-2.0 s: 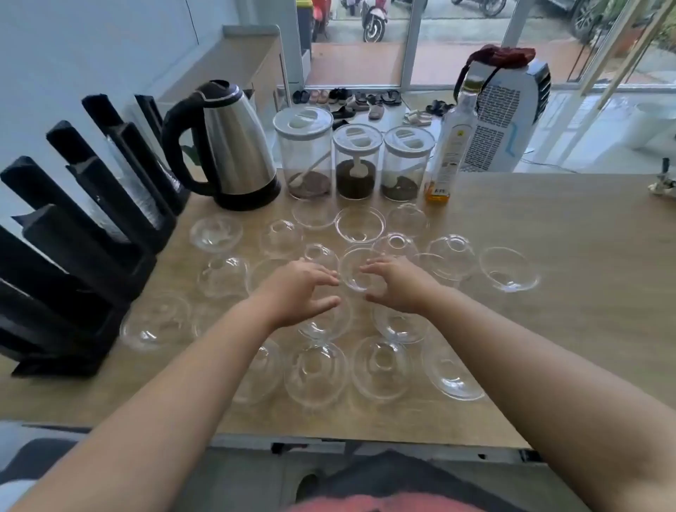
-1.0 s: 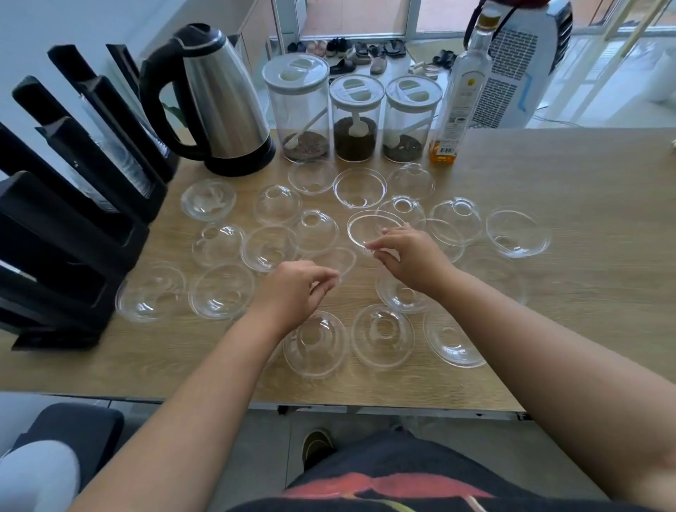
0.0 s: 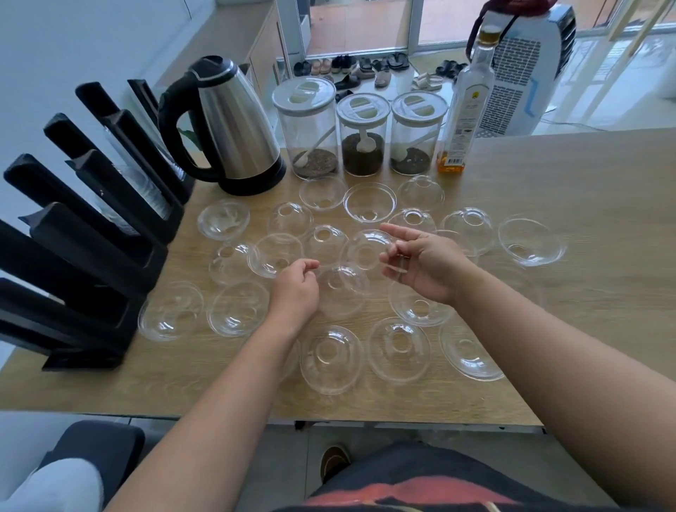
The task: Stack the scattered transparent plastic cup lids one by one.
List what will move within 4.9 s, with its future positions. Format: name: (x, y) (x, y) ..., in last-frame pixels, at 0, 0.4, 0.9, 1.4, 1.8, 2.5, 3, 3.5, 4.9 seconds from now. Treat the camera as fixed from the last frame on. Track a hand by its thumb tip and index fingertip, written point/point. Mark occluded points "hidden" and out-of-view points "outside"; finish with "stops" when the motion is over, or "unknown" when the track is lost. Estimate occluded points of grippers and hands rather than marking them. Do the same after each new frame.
clear plastic dome lid: (371, 250) (346, 257) (342, 293) (342, 297) (342, 297) hidden hidden hidden hidden
clear plastic dome lid: (332, 359) (332, 359) (332, 359) (332, 359) (335, 358) (347, 297) (344, 304) hidden hidden
clear plastic dome lid: (420, 303) (420, 303) (420, 303) (416, 298) (408, 290) (402, 247) (352, 280) (348, 295) (347, 298)
clear plastic dome lid: (449, 252) (449, 252) (449, 252) (449, 252) (449, 252) (449, 252) (449, 252) (449, 252) (354, 255)
left hand: (307, 272)/(317, 262) (333, 265)/(320, 251) (341, 304)/(321, 274) (355, 386)/(350, 312) (349, 390)/(347, 311) (364, 318)/(353, 264) (350, 335)/(313, 251) (336, 313)/(326, 279) (291, 372)/(272, 315)
right hand: (397, 249)/(379, 229) (370, 255)/(355, 239) (361, 258)/(348, 256) (409, 333)/(408, 313) (417, 299)/(415, 300) (435, 236)/(432, 233) (375, 266)/(370, 268) (372, 277)/(371, 277) (387, 252)/(384, 246)

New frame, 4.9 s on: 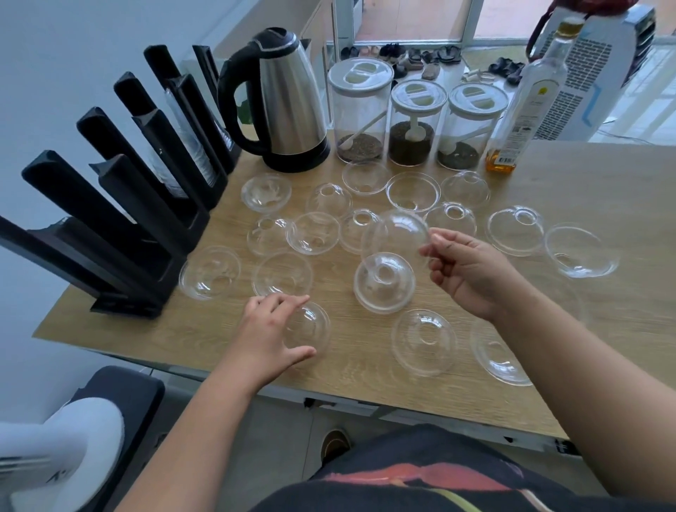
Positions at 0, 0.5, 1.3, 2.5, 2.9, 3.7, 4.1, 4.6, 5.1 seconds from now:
clear plastic dome lid: (397, 240) (391, 276) hidden hidden hidden hidden hidden hidden hidden
clear plastic dome lid: (283, 277) (280, 275) (381, 267) (382, 280) (383, 278) (383, 278) hidden hidden hidden
clear plastic dome lid: (424, 342) (424, 342) (424, 342) (424, 342) (424, 342) (420, 345) (384, 278) (379, 278) hidden
clear plastic dome lid: (303, 329) (303, 329) (303, 329) (303, 329) (303, 329) (299, 327) (305, 310) (347, 262) (385, 275)
left hand: (318, 347)/(306, 289) (309, 306)/(302, 282) (352, 287)/(352, 272) (387, 288)/(365, 256) (374, 290)/(340, 239) (316, 346)/(295, 292) (325, 333)/(295, 274) (366, 293)/(344, 231) (399, 304)/(381, 247)
right hand: (431, 242)/(429, 235) (414, 255)/(410, 256) (413, 263)/(411, 264) (383, 252)/(397, 263) (396, 270)/(413, 249) (423, 375)/(400, 320) (387, 307)/(376, 254) (372, 301)/(369, 246) (431, 311)/(437, 250)

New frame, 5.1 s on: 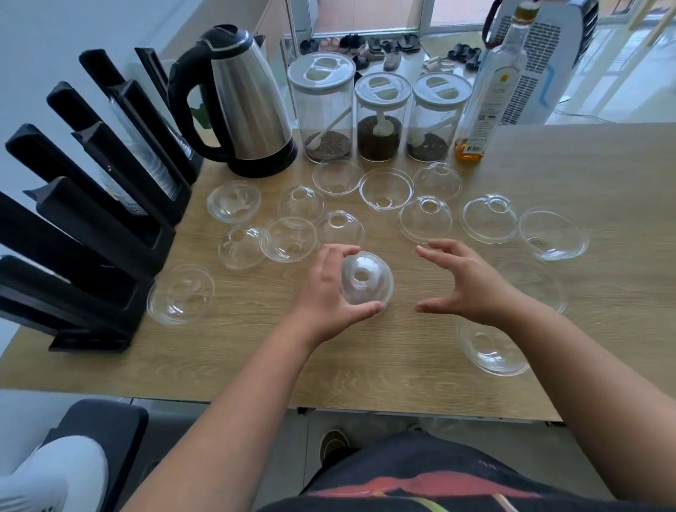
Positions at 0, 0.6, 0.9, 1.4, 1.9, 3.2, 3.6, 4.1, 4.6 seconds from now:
clear plastic dome lid: (494, 344) (494, 344) (494, 344) (494, 334) (422, 250) (367, 291) hidden hidden hidden
clear plastic dome lid: (340, 230) (340, 230) (340, 230) (340, 230) (340, 230) (354, 261) (368, 283) (363, 285) (363, 285)
left hand: (382, 308)/(359, 251) (389, 313)/(368, 257) (392, 315)/(370, 258) (398, 321)/(373, 260) (337, 252)/(331, 224) (371, 272)/(350, 251) (389, 300)/(364, 246) (312, 259)/(285, 216) (292, 267)/(295, 259)
right hand: (415, 311)/(415, 247) (483, 388)/(427, 309) (492, 399)/(432, 313) (471, 360)/(434, 298) (404, 262)/(414, 225) (368, 323)/(391, 250) (389, 322)/(414, 235) (405, 230)/(432, 179) (402, 233)/(431, 183)

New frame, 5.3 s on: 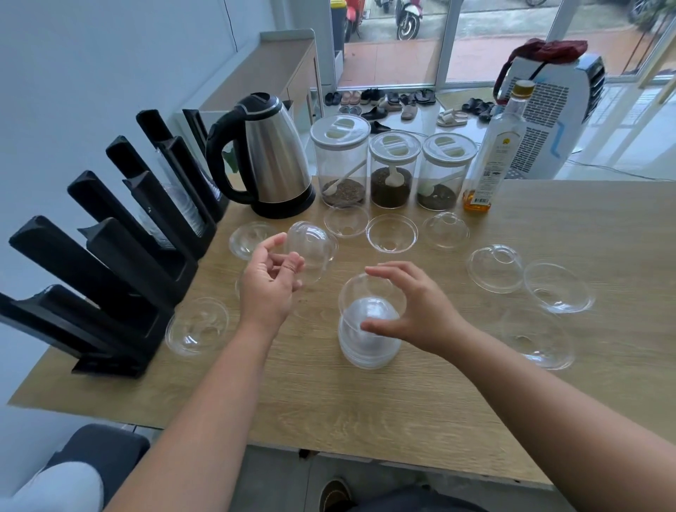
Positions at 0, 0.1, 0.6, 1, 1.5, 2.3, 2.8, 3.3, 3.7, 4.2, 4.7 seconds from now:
clear plastic dome lid: (372, 303) (368, 310) (370, 323) hidden hidden hidden hidden hidden hidden hidden hidden
clear plastic dome lid: (306, 251) (306, 249) (348, 281) (368, 304) (366, 326) (366, 326) (366, 326) (366, 326) (366, 326) (366, 326) hidden
clear plastic dome lid: (198, 326) (198, 326) (198, 326) (198, 326) (198, 326) (189, 321) (226, 329) (235, 340) (237, 331) (282, 275) (370, 316)
clear plastic dome lid: (257, 284) (257, 284) (257, 284) (257, 284) (257, 284) (257, 284) (262, 288) (268, 292) (271, 287) (340, 254) (415, 254)
left hand: (295, 253)/(286, 236) (286, 252)/(278, 235) (314, 286)/(317, 273) (334, 300)/(337, 290) (303, 310)/(301, 296) (206, 339)/(202, 324) (199, 340)/(193, 334) (250, 339)/(219, 304) (261, 347)/(219, 301) (301, 302)/(276, 243) (382, 348)/(372, 281)
right hand: (361, 328)/(364, 270) (358, 334)/(359, 276) (359, 349)/(381, 262) (368, 326)/(373, 276) (369, 327)/(373, 279) (265, 297)/(247, 265) (261, 298)/(266, 285) (263, 305)/(264, 274) (269, 310)/(262, 262) (336, 284)/(328, 223) (407, 285)/(415, 217)

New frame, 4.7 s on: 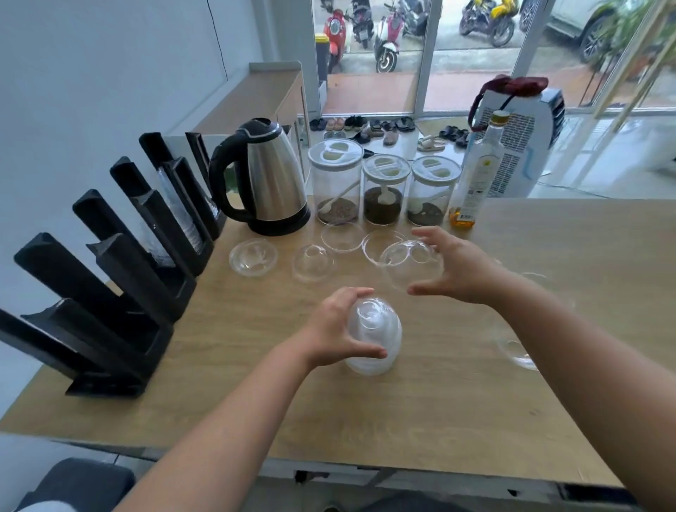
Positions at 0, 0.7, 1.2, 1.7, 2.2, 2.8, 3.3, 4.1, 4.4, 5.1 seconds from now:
clear plastic dome lid: (411, 265) (365, 324) (370, 326) (370, 326) (370, 326) (370, 326) hidden hidden hidden hidden
clear plastic dome lid: (314, 263) (314, 263) (314, 263) (314, 263) (317, 270) (354, 277) (373, 320) hidden hidden hidden
clear plastic dome lid: (384, 247) (384, 247) (384, 247) (381, 245) (384, 246) (402, 216) (394, 239) (371, 320) stops
clear plastic dome lid: (254, 257) (254, 257) (254, 257) (254, 257) (254, 257) (254, 257) (254, 257) (254, 257) (254, 257) (272, 268)
left hand: (386, 354)/(372, 291) (347, 364)/(312, 277) (306, 285)/(301, 259) (329, 274)/(312, 233) (329, 282)/(313, 242) (361, 301)/(359, 245) (382, 344)/(380, 286) (326, 334)/(308, 269) (269, 273)/(249, 252) (278, 267)/(276, 271)
right hand: (407, 293)/(410, 230) (359, 345)/(350, 286) (377, 263)/(381, 235) (368, 273)/(367, 222) (375, 266)/(370, 226) (388, 219)/(408, 195) (399, 244)/(398, 225) (372, 343)/(381, 289) (410, 279)/(414, 249) (410, 247)/(435, 229)

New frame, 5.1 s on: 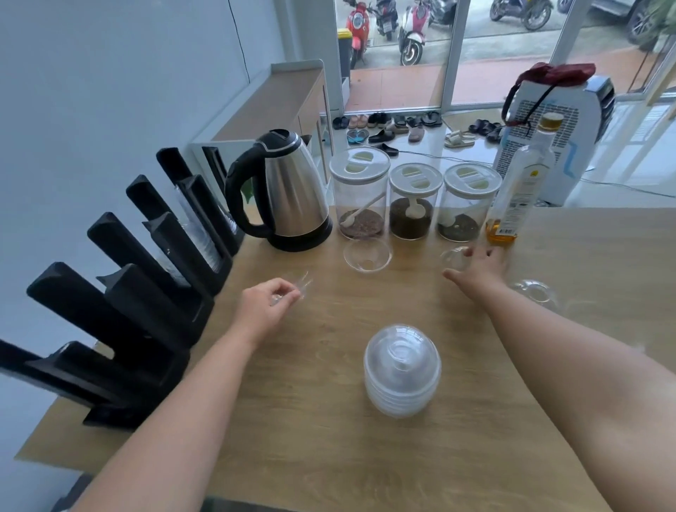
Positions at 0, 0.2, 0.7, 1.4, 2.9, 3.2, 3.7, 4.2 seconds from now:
clear plastic dome lid: (462, 261) (462, 270) (455, 272) (404, 328) hidden hidden hidden hidden
clear plastic dome lid: (292, 292) (308, 293) (325, 306) (325, 277) (403, 357) (396, 353) stops
clear plastic dome lid: hidden hidden hidden (330, 329) (330, 329) (330, 329) (335, 336) (318, 309)
clear plastic dome lid: (533, 297) (533, 297) (533, 297) (533, 297) (533, 297) (533, 297) (521, 306) (497, 303)
left hand: (298, 292)/(295, 296) (293, 288)/(292, 287) (342, 320)/(323, 312) (305, 259)/(305, 251) (374, 355)/(371, 330) (339, 363)/(328, 313) (332, 360)/(370, 308) (339, 324)/(311, 289)
right hand: (443, 268)/(472, 246) (444, 277)/(466, 267) (439, 285)/(457, 273) (413, 368)/(403, 296) (414, 396)/(418, 318) (492, 306)/(510, 264) (516, 321)/(518, 283) (488, 324)/(494, 277)

